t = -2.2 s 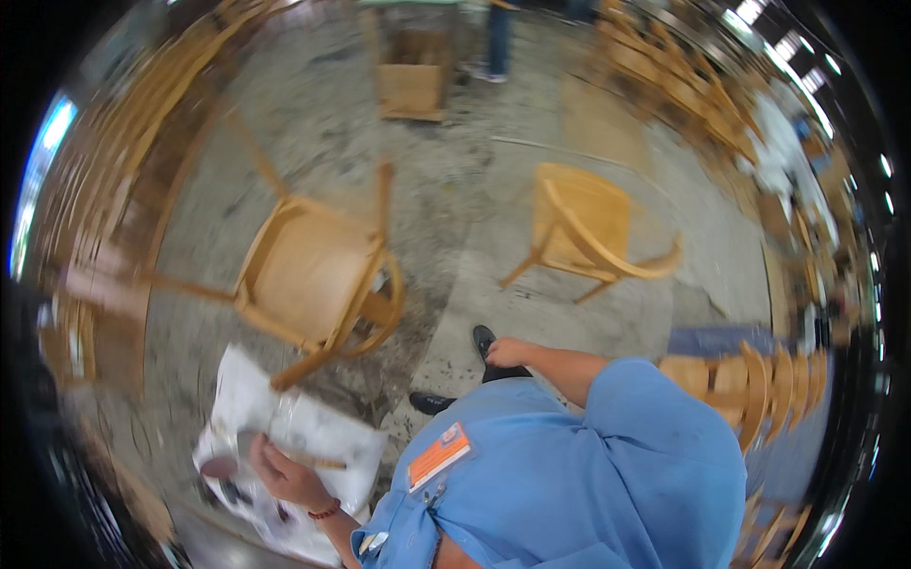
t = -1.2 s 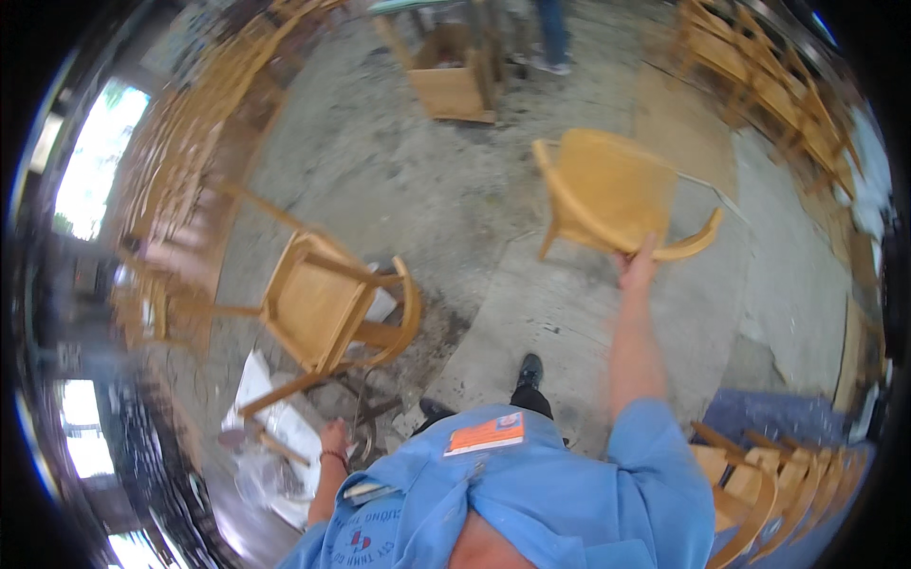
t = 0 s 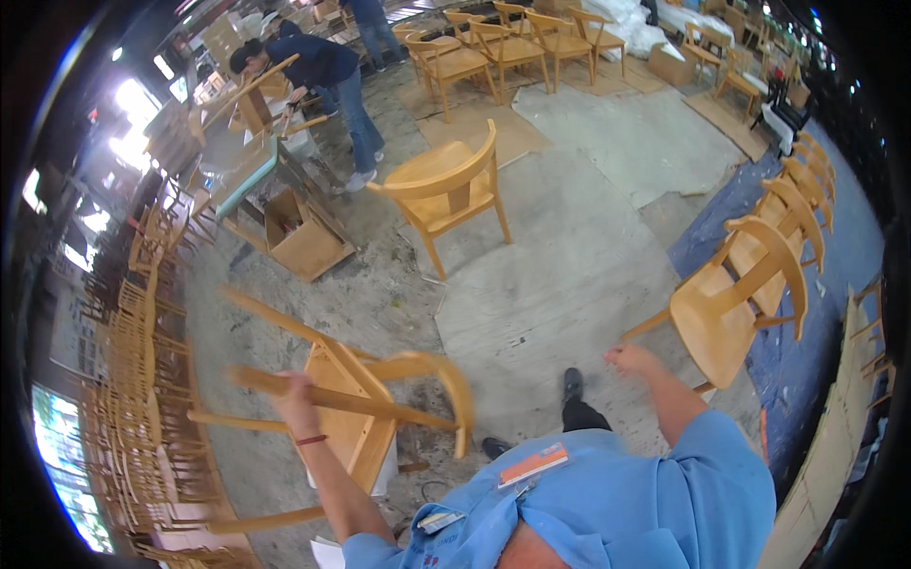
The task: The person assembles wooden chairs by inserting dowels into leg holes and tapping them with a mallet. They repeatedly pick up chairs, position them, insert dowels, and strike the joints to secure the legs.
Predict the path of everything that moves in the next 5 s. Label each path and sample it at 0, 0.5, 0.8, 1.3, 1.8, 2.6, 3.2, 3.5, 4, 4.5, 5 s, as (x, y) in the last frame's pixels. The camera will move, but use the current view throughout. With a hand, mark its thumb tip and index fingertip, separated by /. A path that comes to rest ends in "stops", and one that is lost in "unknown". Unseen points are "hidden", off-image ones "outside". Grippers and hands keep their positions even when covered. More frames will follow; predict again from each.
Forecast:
wooden chair with curved backrest: (349, 413) (502, 145) (628, 88) (680, 74) (728, 105) (769, 120) (778, 140) stops
right hand: (601, 350)/(606, 354) (689, 158)/(651, 149) (758, 167)/(735, 142) (785, 143)/(766, 126) (774, 104)/(764, 97) (768, 96)/(770, 101) (779, 116)/(786, 123) (806, 152)/(808, 159) (804, 152)/(803, 153) (769, 160)/(769, 161) (696, 92)/(693, 95)

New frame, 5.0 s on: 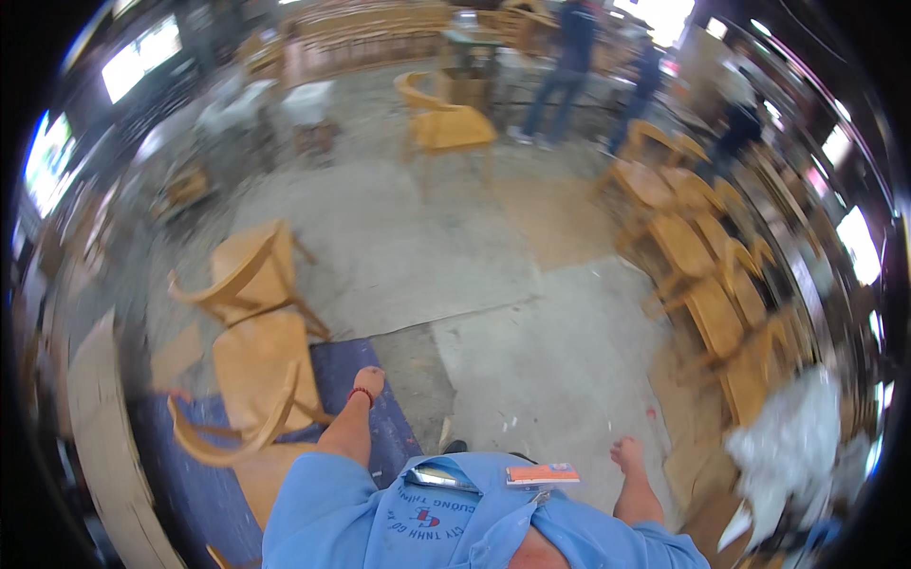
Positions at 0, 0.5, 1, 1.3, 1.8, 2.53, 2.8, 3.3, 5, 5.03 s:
left hand: (385, 368)/(385, 371) (358, 403)/(358, 410) (330, 220)/(331, 226) (247, 197)/(250, 203) (239, 216)/(241, 223) (193, 254)/(197, 258) (132, 316)/(136, 320) (124, 386)/(128, 381) unknown
right hand: (618, 439)/(615, 436) (536, 329)/(539, 331) (306, 170)/(303, 174) (338, 165)/(342, 170) (291, 149)/(294, 150) (127, 237)/(128, 241) (155, 239)/(157, 238) (85, 371)/(88, 371) unknown

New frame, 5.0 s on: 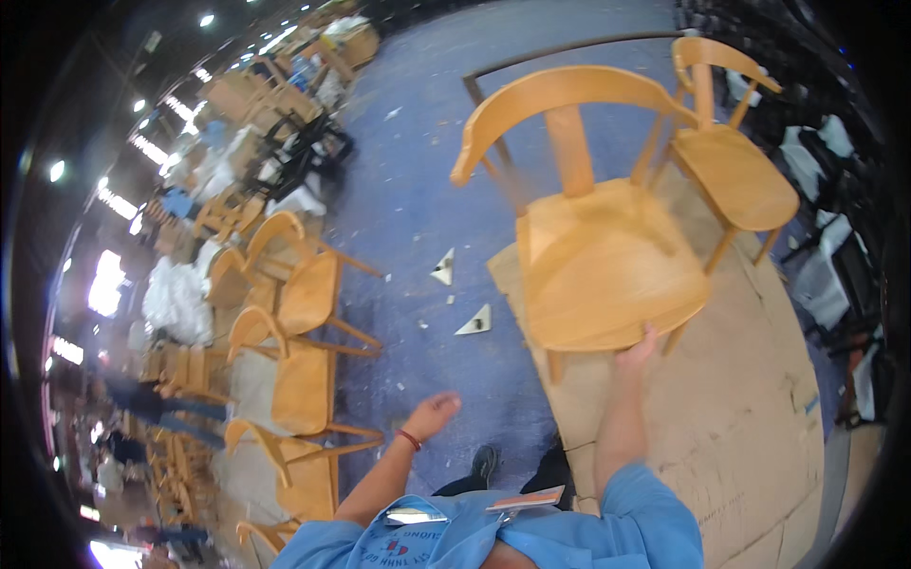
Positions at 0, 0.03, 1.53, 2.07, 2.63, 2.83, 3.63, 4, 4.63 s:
left hand: (458, 402)/(458, 399) (452, 384)/(455, 382) unknown
right hand: (650, 321)/(648, 310) (650, 333)/(648, 321) outside outside unknown

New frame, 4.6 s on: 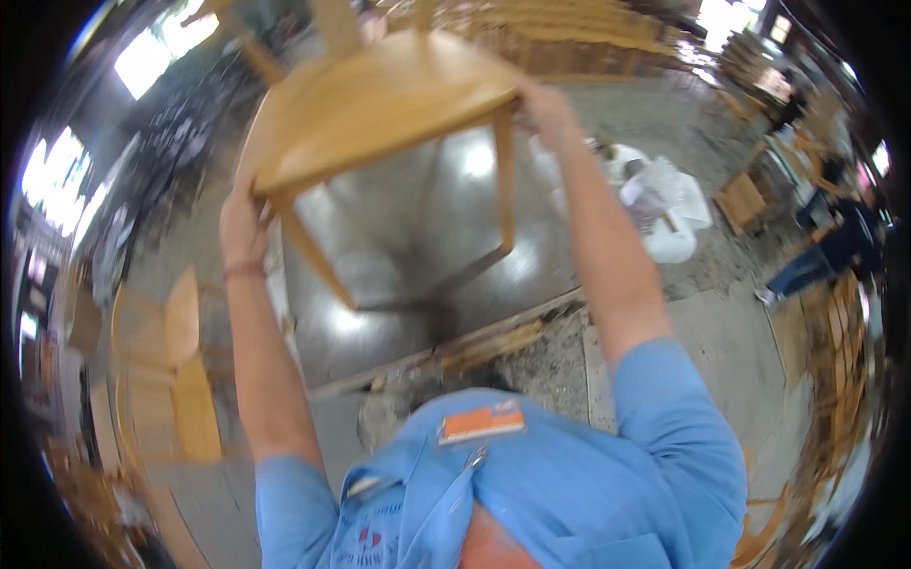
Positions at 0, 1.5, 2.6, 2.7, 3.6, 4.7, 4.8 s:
wooden chair with curved backrest: (377, 114) (372, 113) (327, 133) (325, 139) (405, 171) (751, 282) (753, 272)
left hand: (249, 173)/(262, 167) (237, 176)/(245, 179) (213, 202)/(227, 196) (213, 210)/(227, 202) (405, 357)/(382, 331) (800, 44)/(794, 51) (824, 68)/(819, 69)
right hand: (516, 81)/(510, 90) (501, 80)/(492, 90) (414, 37)/(420, 39) (406, 39)/(410, 42) unknown

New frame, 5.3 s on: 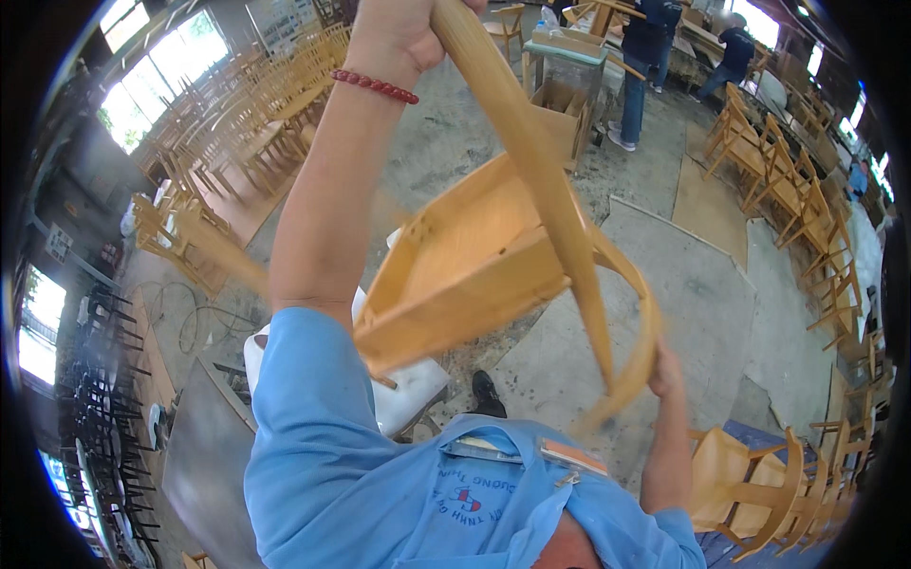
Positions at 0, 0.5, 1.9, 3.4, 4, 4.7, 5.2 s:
wooden chair with curved backrest: (477, 263) (439, 211) (428, 241) (422, 228) (426, 225) (430, 217) (424, 209)
small whitish glue bottle: hidden hidden (345, 502) (375, 234) (495, 106) (541, 126) (447, 66)
left hand: outside (439, 162)/(432, 161) (359, 501)/(353, 514) (422, 260)/(412, 259) (413, 263)/(406, 266) (419, 267)/(411, 269) (418, 283)/(407, 284)
right hand: (657, 337)/(642, 339) (607, 363)/(605, 365) (499, 300)/(496, 302) (398, 253)/(385, 238) (503, 145)/(509, 137) (553, 150)/(561, 143) (458, 94)/(466, 91)

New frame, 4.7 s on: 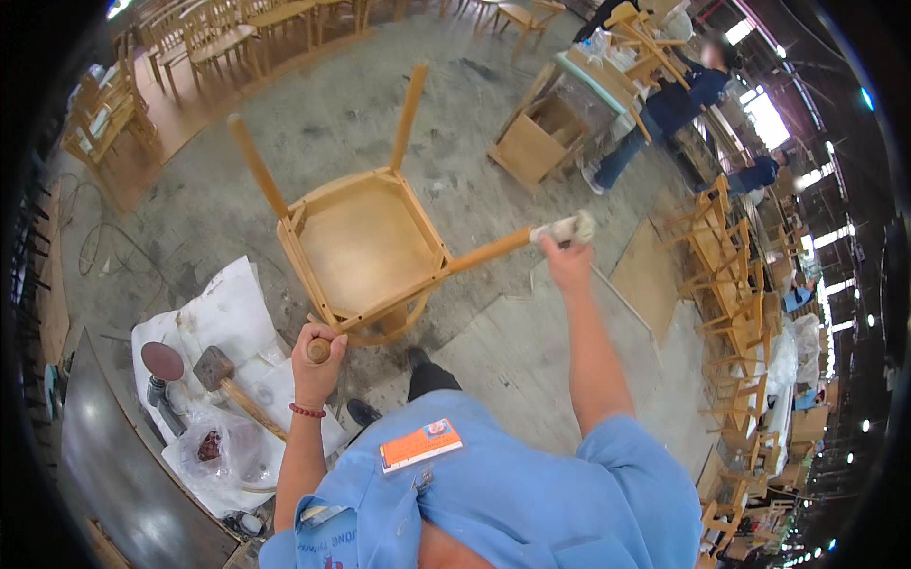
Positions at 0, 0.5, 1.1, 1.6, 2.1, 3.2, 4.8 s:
small whitish glue bottle: (567, 229) (479, 83) (446, 45) (219, 103) (246, 74) (251, 526) hidden
mallet with wooden handle: (232, 388) (232, 388) (232, 388) (232, 388) (232, 388) (232, 388) (266, 393)
left hand: (341, 338)/(330, 338) (336, 361)/(323, 360) (334, 358)/(322, 358) (338, 354)/(324, 354) (341, 348)/(325, 344) (265, 533)/(260, 535) (192, 428)/(201, 431)
right hand: (549, 228)/(560, 219) (462, 96)/(472, 93) (430, 55)/(437, 51) (226, 121)/(230, 110) (239, 100)/(241, 88) (287, 412)/(291, 399) (349, 439)/(334, 429)

